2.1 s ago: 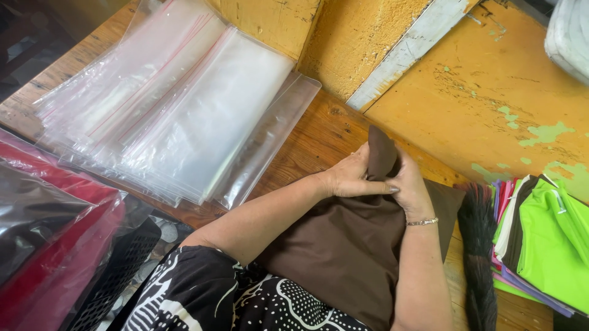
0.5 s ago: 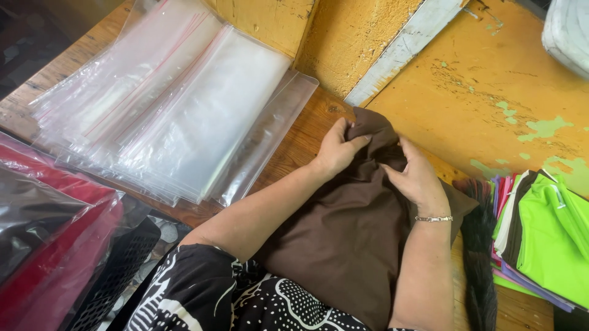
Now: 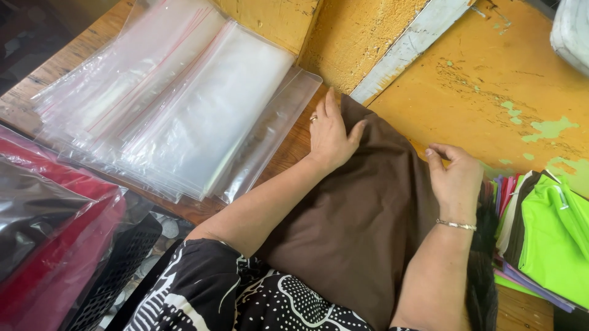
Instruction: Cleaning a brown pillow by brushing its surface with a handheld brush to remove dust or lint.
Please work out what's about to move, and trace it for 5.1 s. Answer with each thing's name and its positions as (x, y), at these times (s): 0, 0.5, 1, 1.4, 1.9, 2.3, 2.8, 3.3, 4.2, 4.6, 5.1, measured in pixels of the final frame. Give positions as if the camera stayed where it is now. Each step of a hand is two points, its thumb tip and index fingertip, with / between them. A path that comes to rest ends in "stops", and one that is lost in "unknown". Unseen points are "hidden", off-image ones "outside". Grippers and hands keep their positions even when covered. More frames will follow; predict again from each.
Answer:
brown square pillow: (361, 211) (363, 221) (357, 226) (373, 228) (379, 240) (356, 237) (371, 235) (370, 223) (359, 217) (356, 208) (365, 210)
left hand: (362, 125)/(330, 89) (373, 166)/(366, 143) (379, 182)/(381, 160) (374, 175)/(366, 161) (343, 193)/(352, 177) (377, 206)/(377, 172) (366, 169)/(366, 166) (376, 214)/(376, 184) (395, 191)/(392, 165) (388, 191)/(390, 164) (382, 169)/(375, 136)
right hand: (428, 154)/(429, 148) (368, 202)/(383, 179) (404, 197)/(419, 182) (371, 262)/(411, 240) (478, 244)/(500, 229) (365, 256)/(392, 227) (450, 220)/(453, 213) (373, 249)/(394, 223) (408, 208)/(422, 201) (402, 201)/(414, 189) (424, 195)/(430, 192)

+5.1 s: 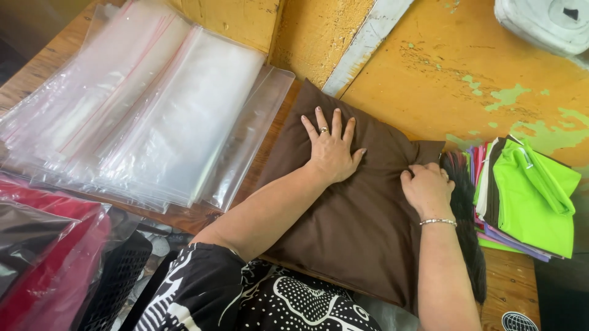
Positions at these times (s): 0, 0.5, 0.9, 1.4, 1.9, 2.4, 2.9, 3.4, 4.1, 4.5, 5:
brown square pillow: (352, 195) (352, 199) (352, 198) (355, 202) (354, 199) (354, 199) (345, 203) (351, 205) (350, 186) (346, 187) (343, 215)
left hand: (363, 152)/(351, 122) (358, 154)/(354, 133) (370, 143)/(360, 114) (368, 158)/(362, 148) (349, 152)/(337, 131) (350, 145)/(351, 133) (369, 167)/(364, 143) (371, 163)/(365, 140) (384, 170)/(377, 138) (370, 193)/(365, 168) (377, 184)/(374, 160)
right hand: (404, 173)/(410, 171) (369, 169)/(373, 165) (382, 163)/(405, 143) (367, 175)/(373, 166) (366, 168)/(377, 157) (399, 166)/(418, 157) (372, 183)/(393, 168) (383, 202)/(415, 185) (389, 209)/(410, 189) (363, 218)/(389, 194) (405, 200)/(415, 188)

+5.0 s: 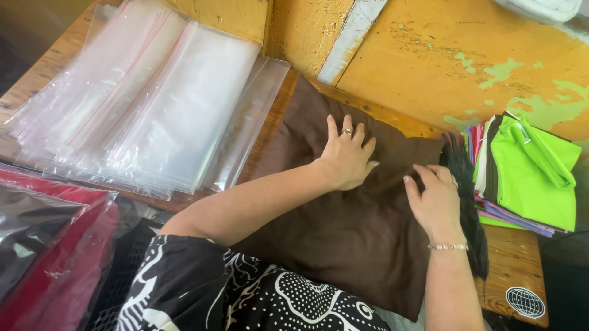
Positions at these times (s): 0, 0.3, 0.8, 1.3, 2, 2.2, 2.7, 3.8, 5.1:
brown square pillow: (345, 198) (337, 195) (351, 190) (357, 179) (363, 170) (363, 163) (350, 153) (352, 157) (352, 183)
left hand: (376, 164)/(372, 141) (369, 159)/(374, 140) (370, 153)/(375, 129) (348, 205)/(353, 177) (322, 198)/(307, 189) (337, 206)/(343, 181) (328, 189)/(317, 172) (325, 200)/(324, 164) (330, 178)/(335, 157)
right hand: (406, 180)/(416, 168) (381, 175)/(383, 165) (419, 158)/(424, 157) (370, 214)/(381, 190) (388, 241)/(405, 222) (356, 226)/(369, 198) (373, 218)/(380, 203) (382, 227)/(397, 206) (385, 218)/(395, 188)

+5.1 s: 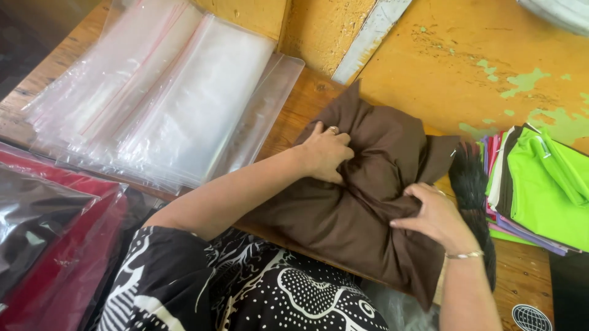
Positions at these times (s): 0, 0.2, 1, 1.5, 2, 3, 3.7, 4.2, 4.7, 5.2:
brown square pillow: (361, 188) (359, 192) (349, 195) (368, 176) (364, 180) (366, 180) (367, 176) (364, 181) (357, 188) (366, 180)
left hand: (339, 182)/(345, 161) (363, 157)/(352, 134) (362, 161)/(364, 147) (366, 176)/(366, 142) (351, 175)/(348, 161) (370, 134)/(364, 106) (372, 137)/(365, 117) (372, 136)/(369, 113) (365, 145)/(362, 137) (365, 132)/(356, 104)
right hand: (392, 226)/(404, 196) (416, 200)/(432, 171) (382, 190)/(396, 163) (375, 223)/(402, 167) (385, 221)/(393, 194) (389, 176)/(411, 149) (345, 210)/(358, 174) (378, 198)/(381, 178) (379, 173)/(389, 141) (390, 185)/(425, 140)

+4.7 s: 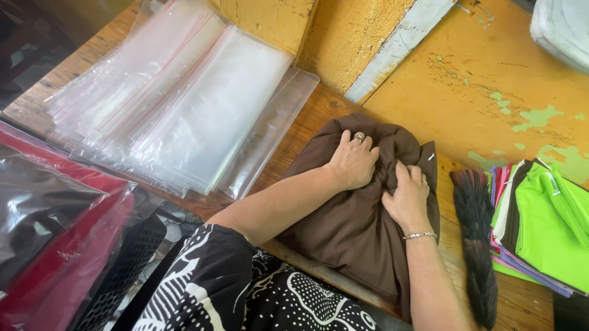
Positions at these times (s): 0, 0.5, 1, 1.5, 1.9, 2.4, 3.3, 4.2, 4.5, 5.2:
brown square pillow: (361, 207) (371, 201) (362, 202) (368, 192) (365, 195) (366, 210) (370, 210) (372, 194) (371, 190) (375, 188)
left hand: (372, 165)/(370, 157) (374, 152)/(367, 124) (368, 144)/(361, 141) (378, 200)/(374, 163) (374, 209)/(371, 164) (400, 165)/(401, 144) (374, 152)/(370, 120) (380, 180)/(383, 138) (374, 231)/(383, 188) (354, 194)/(351, 185)
right hand: (384, 194)/(396, 163) (395, 208)/(434, 167) (380, 197)/(391, 180) (362, 230)/(392, 184) (389, 247)/(403, 222) (421, 183)/(442, 163) (423, 180)/(447, 170) (387, 240)/(425, 190) (359, 254)/(386, 201) (385, 236)/(396, 221)

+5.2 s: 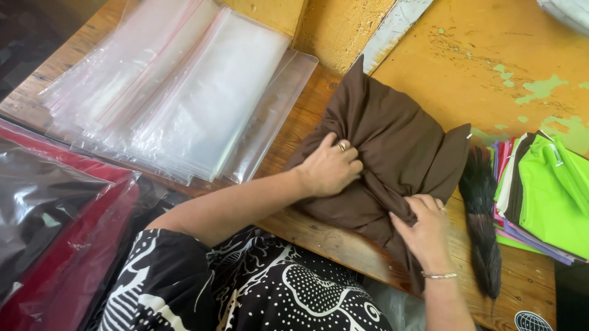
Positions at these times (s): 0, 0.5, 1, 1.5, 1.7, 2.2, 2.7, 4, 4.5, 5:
brown square pillow: (379, 170) (378, 184) (374, 178) (387, 190) (382, 189) (371, 189) (371, 187) (373, 180) (391, 190) (388, 196)
dark feather duster: (480, 218) (480, 218) (480, 218) (480, 218) (480, 218) (481, 215) (481, 206) (475, 184) (451, 130) (362, 169)
left hand: (358, 177)/(355, 168) (364, 224)/(363, 178) (371, 239)/(370, 193) (353, 184)/(353, 163) (365, 203)/(367, 169) (374, 216)/(380, 178) (373, 212)/(380, 174) (371, 204)/(361, 164) (383, 195)/(378, 189) (374, 187)/(359, 142)
right hand: (391, 217)/(401, 202) (406, 192)/(425, 169) (410, 159)/(441, 125) (432, 216)/(445, 223) (448, 209)/(469, 186) (479, 218)/(496, 208) (480, 233)/(483, 234) (473, 199)/(476, 194) (461, 176)/(473, 149) (387, 208)/(382, 186)

